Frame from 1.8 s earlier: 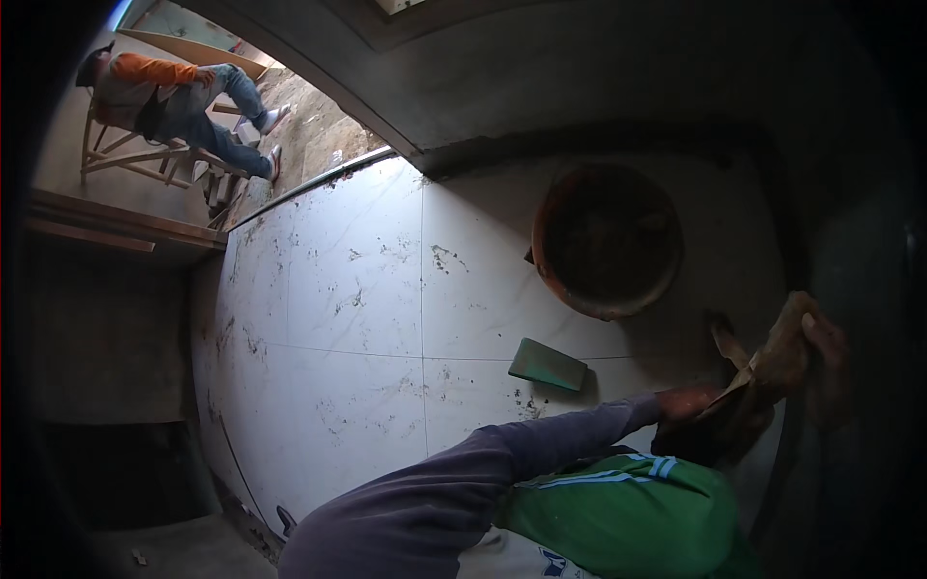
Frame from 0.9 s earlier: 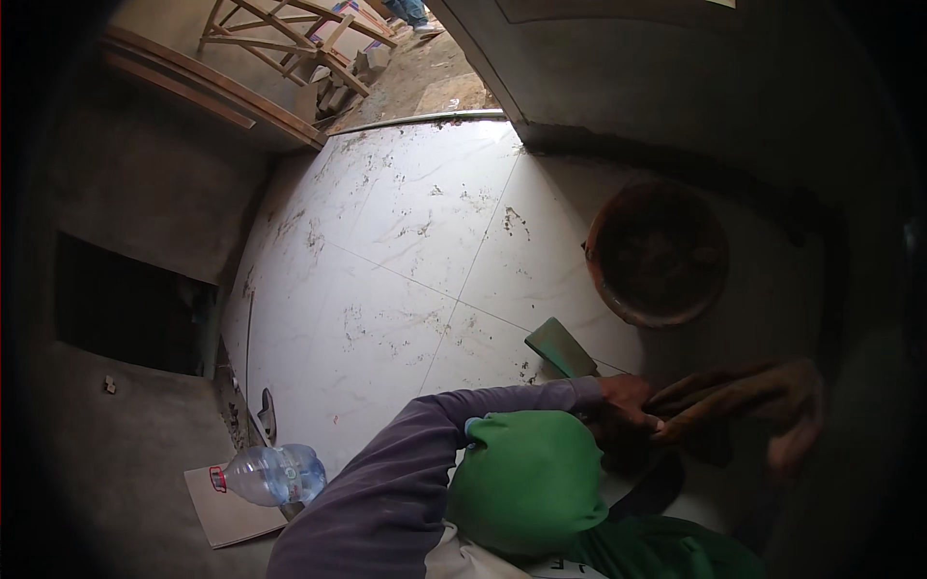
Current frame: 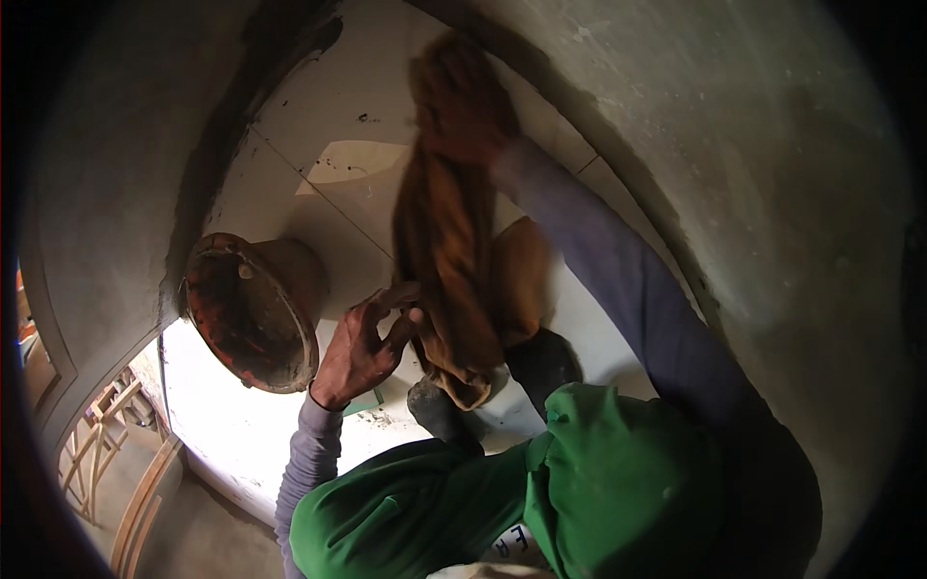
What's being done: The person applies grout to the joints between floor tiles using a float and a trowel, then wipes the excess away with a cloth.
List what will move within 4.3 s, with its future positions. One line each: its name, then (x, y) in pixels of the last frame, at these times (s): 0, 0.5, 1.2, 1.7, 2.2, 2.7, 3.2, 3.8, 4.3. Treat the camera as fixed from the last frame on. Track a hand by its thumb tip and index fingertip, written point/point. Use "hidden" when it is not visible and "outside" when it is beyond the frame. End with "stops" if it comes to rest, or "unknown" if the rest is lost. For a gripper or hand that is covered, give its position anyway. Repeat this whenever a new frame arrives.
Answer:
brown cloth: (456, 261) (469, 273) (456, 275) (409, 206) (402, 206) (415, 220) (432, 229) (459, 249) (481, 261)
left hand: (418, 319)/(413, 288) (399, 348)/(399, 314) (397, 371)/(399, 341) (388, 401)/(386, 383) (392, 412)/(385, 390) (396, 411)/(390, 388) (403, 400)/(397, 376) (414, 385)/(413, 357) (421, 383)/(422, 355)
right hand: (424, 107)/(424, 64) (492, 152)/(511, 109) (429, 140)/(428, 110) (326, 36)/(348, 12) (382, 61)/(395, 56) (451, 104)/(468, 94) (505, 128)/(526, 114) (562, 180)/(583, 165) (623, 257)/(639, 237)

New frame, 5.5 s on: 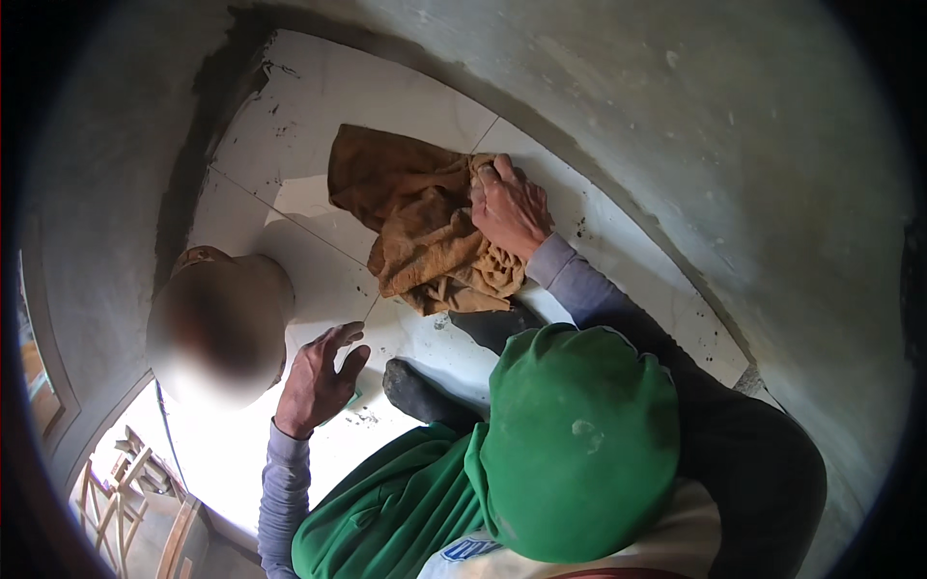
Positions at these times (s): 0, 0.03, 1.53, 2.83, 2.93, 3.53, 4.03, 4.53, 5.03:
brown cloth: (427, 224) (427, 222) (433, 211) (582, 256) (587, 250) hidden hidden hidden hidden
left hand: (366, 350)/(359, 326) (367, 350)/(360, 326) (349, 346)/(344, 319) (376, 363)/(372, 335) (375, 361)/(370, 332) (395, 355)/(389, 327) (380, 372)/(378, 347) (220, 419)/(232, 414) (361, 393)/(338, 391)
right hand: (467, 168)/(470, 157) (472, 166)/(475, 156) (458, 145)/(477, 125) (536, 245)/(533, 212) (525, 231)/(523, 192) (649, 311)/(659, 291) (399, 247)/(382, 219) (238, 263)/(247, 258) (219, 313)/(204, 313)

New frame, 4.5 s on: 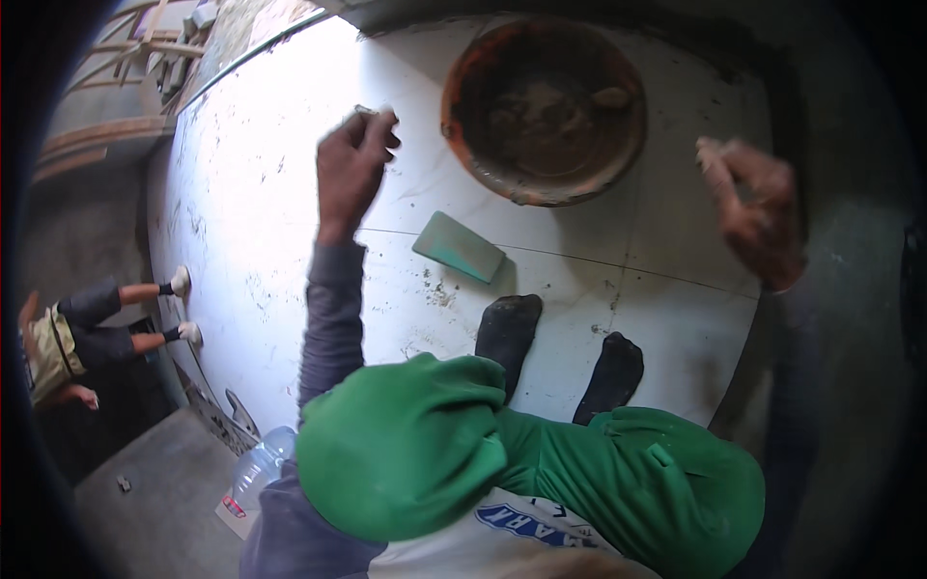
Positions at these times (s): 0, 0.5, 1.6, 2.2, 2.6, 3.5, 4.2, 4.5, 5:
green grout float: (459, 248) (459, 248) (455, 227) (440, 204) (450, 159) (429, 146) (430, 142) (444, 118) (501, 104)
small metal trowel: (594, 101) hidden (556, 88) (556, 104) (551, 71) (556, 105) (548, 131) (591, 80) (593, 43)
left hand: (389, 115)/(392, 128) (460, 267)/(445, 239) (435, 223)/(445, 194) (418, 204)/(438, 177) (430, 155)/(460, 136) (404, 158)/(430, 130) (402, 153)/(425, 128) (416, 129)/(440, 102) (479, 105)/(509, 81)
right hand: (704, 156)/(706, 163) (585, 100)/(578, 79) (574, 85)/(576, 76) (563, 98)/(565, 95) (612, 80)/(592, 78) (579, 127)/(588, 116) (586, 92)/(583, 106) (646, 60)/(622, 85) (668, 61)/(633, 60)

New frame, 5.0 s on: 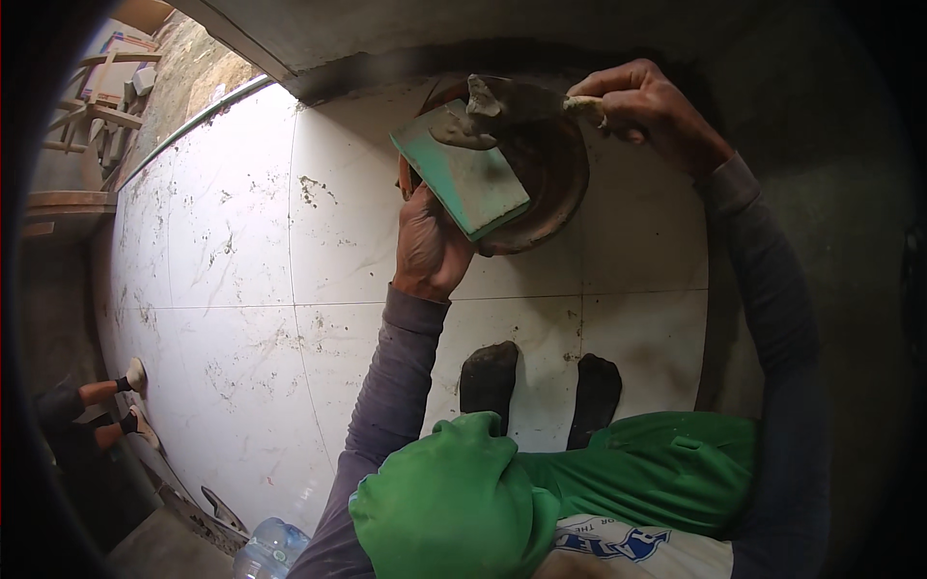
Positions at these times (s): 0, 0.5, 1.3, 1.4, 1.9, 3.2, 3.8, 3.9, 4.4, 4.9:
green grout float: (461, 169) (443, 174) (605, 140) (684, 156) (677, 158) (687, 144) (694, 175) (683, 133) (690, 172) (715, 193)
small metal trowel: (533, 103) (557, 154) (547, 143) (546, 141) (540, 135) stops
left hand: (439, 172)/(461, 146) (418, 182)/(443, 157) (549, 117)/(619, 116) (633, 117)/(684, 129) (672, 153)/(685, 149) (680, 130)/(676, 136) (689, 157)/(678, 165) (676, 121)/(667, 129) (689, 165)/(682, 164) (710, 182)/(698, 186)
right hand: (603, 112)/(570, 114) (604, 162)/(579, 145) (655, 169)/(642, 136) (667, 220)/(662, 194) (653, 305)/(666, 277) stops

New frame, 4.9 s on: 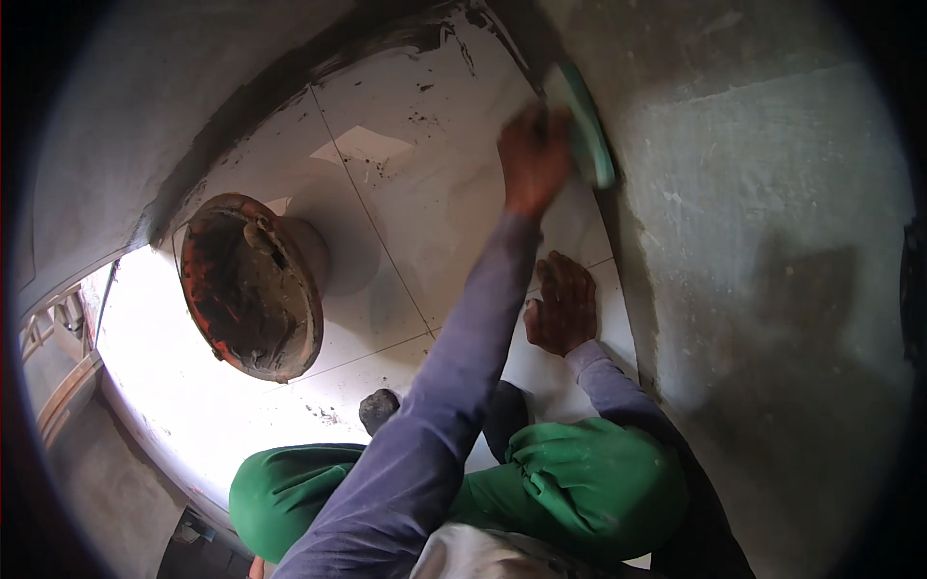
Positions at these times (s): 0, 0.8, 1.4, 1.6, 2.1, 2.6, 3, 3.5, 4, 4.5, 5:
green grout float: (582, 126) (487, 20) (474, 4) outside (474, 15) (460, 12) (462, 30) (469, 9) (438, 38) (486, 15) outside
left hand: (564, 115)/(554, 122) (471, 21)/(474, 26) (469, 19)/(474, 5) (472, 12)/outside (460, 35)/(465, 14) (446, 13)/(455, 14) (440, 37)/(441, 28) (462, 22)/(465, 5) (419, 36)/(426, 35) (464, 21)/(471, 12) outside

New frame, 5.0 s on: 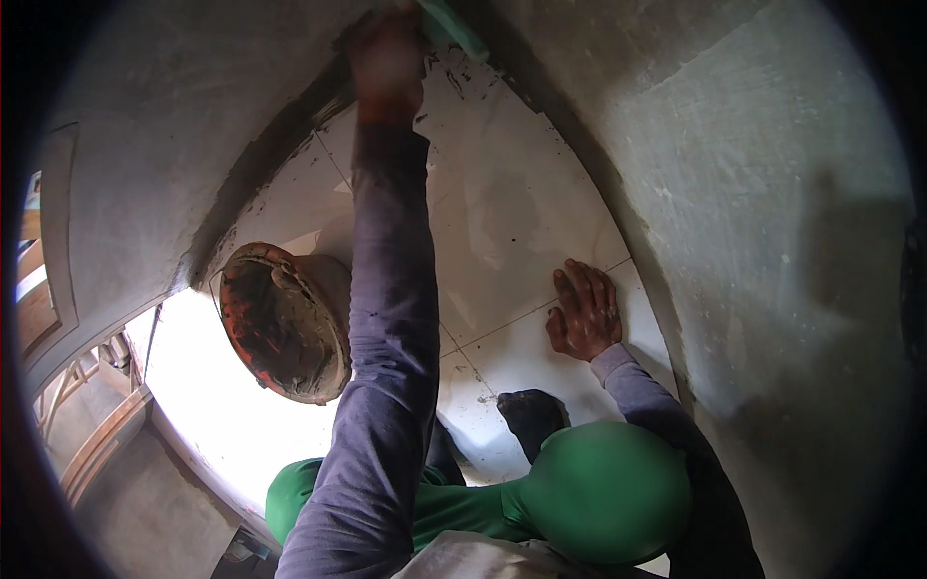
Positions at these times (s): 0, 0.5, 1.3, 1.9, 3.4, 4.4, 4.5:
green grout float: (453, 26) (501, 65) (612, 214) (650, 311) (243, 396) (250, 383) (253, 382)
small metal trowel: (285, 287) (285, 287) (285, 287) (285, 287) (285, 287) (289, 313) (291, 313)
left hand: (422, 20)/(428, 19) (483, 66)/(484, 60) (591, 192)/(583, 191) (627, 296)/(632, 260) (224, 404)/(234, 377) (237, 394)/(238, 372) (237, 392)/(239, 370)
right hand: (559, 312)/(559, 273) (561, 315)/(562, 274) (568, 308)/(571, 270) (565, 295)/(566, 263) (230, 307)/(224, 299) (289, 304)/(294, 297) (295, 308)/(297, 304)

